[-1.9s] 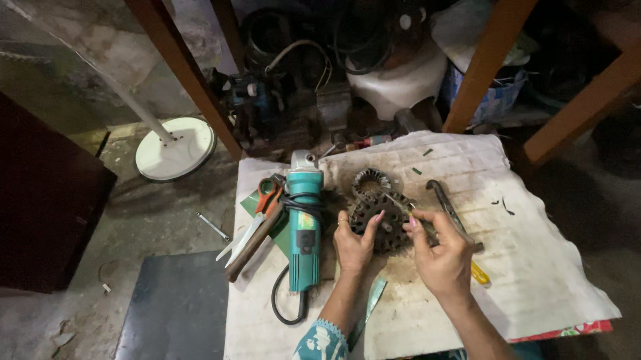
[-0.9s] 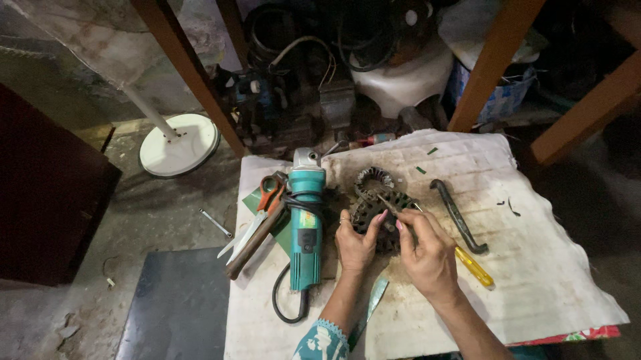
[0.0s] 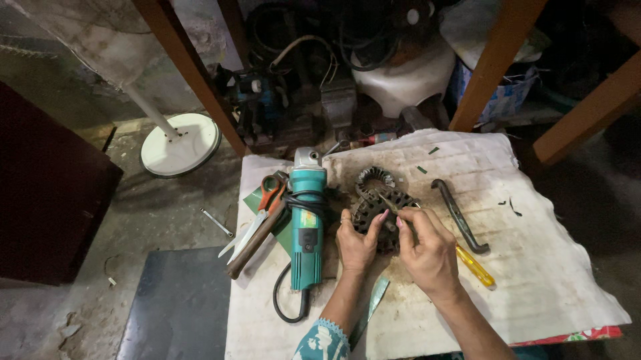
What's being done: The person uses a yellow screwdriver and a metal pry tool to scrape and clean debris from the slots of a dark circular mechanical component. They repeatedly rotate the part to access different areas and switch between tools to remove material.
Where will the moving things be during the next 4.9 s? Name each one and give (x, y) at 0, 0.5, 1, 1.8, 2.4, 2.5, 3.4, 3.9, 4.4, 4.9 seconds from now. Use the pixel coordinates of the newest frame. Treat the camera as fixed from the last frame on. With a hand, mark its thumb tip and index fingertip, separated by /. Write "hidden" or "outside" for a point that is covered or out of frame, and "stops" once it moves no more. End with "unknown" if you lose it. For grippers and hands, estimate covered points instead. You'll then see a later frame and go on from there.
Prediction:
small olive-handled screwdriver: (399, 213) (395, 210) (416, 204) (390, 207) (383, 201) hidden hidden hidden (410, 210) (401, 210)
left hand: (382, 214)/(362, 213) (383, 213)/(362, 213) (381, 215)/(361, 212) (382, 214)/(359, 213) (379, 215)/(354, 210) (376, 217)/(356, 215) (385, 223)/(380, 210) (378, 218)/(354, 215) (381, 213)/(360, 213) (382, 213)/(362, 214)
right hand: (402, 220)/(403, 213) (398, 220)/(398, 214) (422, 207)/(418, 200) (396, 216)/(395, 208) (388, 213)/(383, 206) (378, 219)/(376, 210) (349, 225)/(363, 219) (370, 222)/(371, 212) (416, 213)/(413, 207) (404, 216)/(403, 208)

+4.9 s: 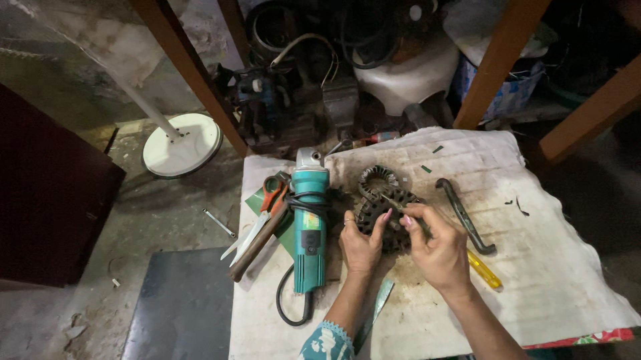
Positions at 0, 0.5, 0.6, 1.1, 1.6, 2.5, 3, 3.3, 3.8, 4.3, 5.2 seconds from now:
small olive-handled screwdriver: (406, 211) (393, 204) (391, 203) (387, 204) hidden hidden hidden hidden (398, 208) (407, 219) hidden
left hand: (386, 214)/(366, 215) (386, 214)/(363, 214) (386, 214)/(363, 215) (386, 214)/(361, 214) (386, 216)/(363, 216) (380, 219)/(354, 212) (372, 221)/(360, 219) (372, 220)/(361, 218) (386, 215)/(363, 212) stops
right hand: (409, 217)/(408, 209) (401, 210)/(399, 201) (402, 213)/(399, 202) (397, 216)/(394, 208) (396, 205)/(394, 199) (382, 217)/(385, 213) (379, 224)/(381, 216) (376, 222)/(378, 216) (401, 224)/(398, 217) (416, 232)/(417, 223) (391, 214)/(393, 207)

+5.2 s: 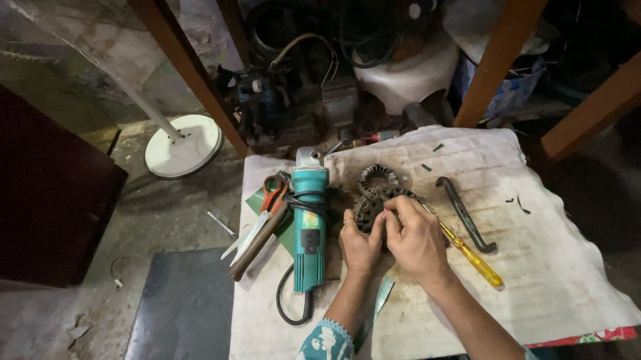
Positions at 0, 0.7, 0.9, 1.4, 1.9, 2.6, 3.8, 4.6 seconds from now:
small olive-handled screwdriver: hidden hidden hidden hidden (385, 206) (418, 211) hidden (394, 199)
right hand: (387, 212)/(389, 205) (379, 213)/(381, 206) (377, 214)/(379, 209) (374, 221)/(378, 212) (389, 223)/(388, 213) (423, 223)/(424, 214) (399, 204)/(400, 198) (383, 214)/(390, 216)

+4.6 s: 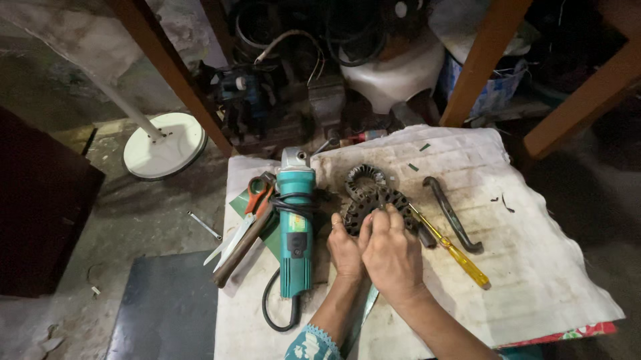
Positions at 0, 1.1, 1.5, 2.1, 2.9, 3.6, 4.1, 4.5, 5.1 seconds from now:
dark round slotted motor stator: (377, 213) (379, 224) (373, 223) (385, 218) stops
small olive-handled screwdriver: (382, 203) (457, 211) (428, 215) (423, 212) (433, 209) (439, 210) (455, 220) (442, 218) (440, 211)
left hand: (371, 217)/(351, 218) (370, 220)/(348, 222) (361, 223)/(347, 221) (385, 211)/(363, 193) (380, 212)/(367, 206) (377, 216)/(364, 204) (377, 213)/(361, 204) (376, 214)/(366, 205) (379, 215)/(367, 206)
right hand: (371, 219)/(378, 220) (458, 207)/(458, 198) (429, 219)/(432, 213) (419, 220)/(422, 215) (434, 218)/(438, 211) (440, 217)/(451, 212) (445, 216)/(459, 213) (430, 213)/(441, 211) (427, 209)/(438, 215)

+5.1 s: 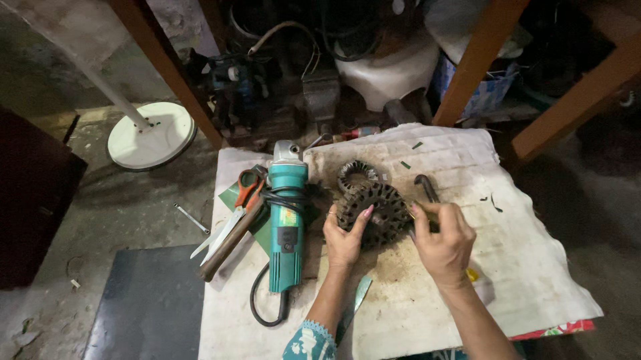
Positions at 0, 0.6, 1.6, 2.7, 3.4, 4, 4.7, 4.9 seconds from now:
small olive-handled screwdriver: (427, 208) (456, 199) hidden (433, 207) (394, 231) (383, 220) (379, 219) (375, 218)
left hand: (367, 212)/(355, 203) (367, 212)/(352, 203) (369, 212)/(352, 204) (380, 209)/(366, 203) (363, 208)/(343, 209) stops
right hand: (413, 206)/(424, 212) (428, 195)/(442, 196) (422, 211)/(427, 209) (433, 225)/(441, 210) (399, 242)/(407, 232) (390, 232)/(394, 221) (387, 226)/(386, 220) (383, 228)/(383, 227)

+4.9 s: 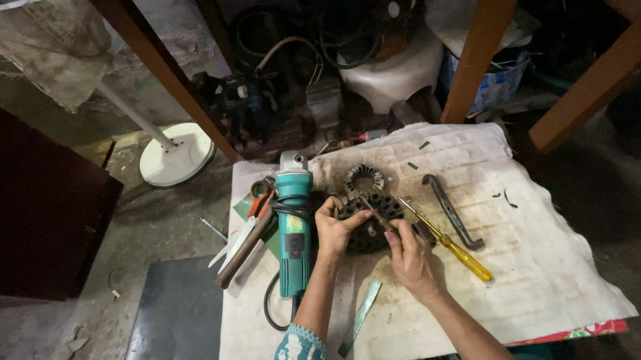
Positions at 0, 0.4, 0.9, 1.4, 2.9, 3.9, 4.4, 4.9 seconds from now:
small olive-handled screwdriver: (383, 221) (385, 223) (382, 221) (378, 223) hidden hidden (425, 181) (416, 216)
left hand: (368, 214)/(350, 212) (370, 212)/(349, 214) (370, 213)/(354, 208) (367, 213)/(349, 212) (366, 208)/(338, 196) (372, 208)/(353, 198) (370, 209)/(352, 198) (365, 208)/(349, 205)
right hand: (390, 232)/(391, 230) (391, 232)/(394, 227) (389, 230)/(391, 224) (386, 233)/(388, 233) (361, 190)/(367, 186) (381, 182)/(376, 177) (417, 185)/(417, 175) (418, 227)/(423, 213)

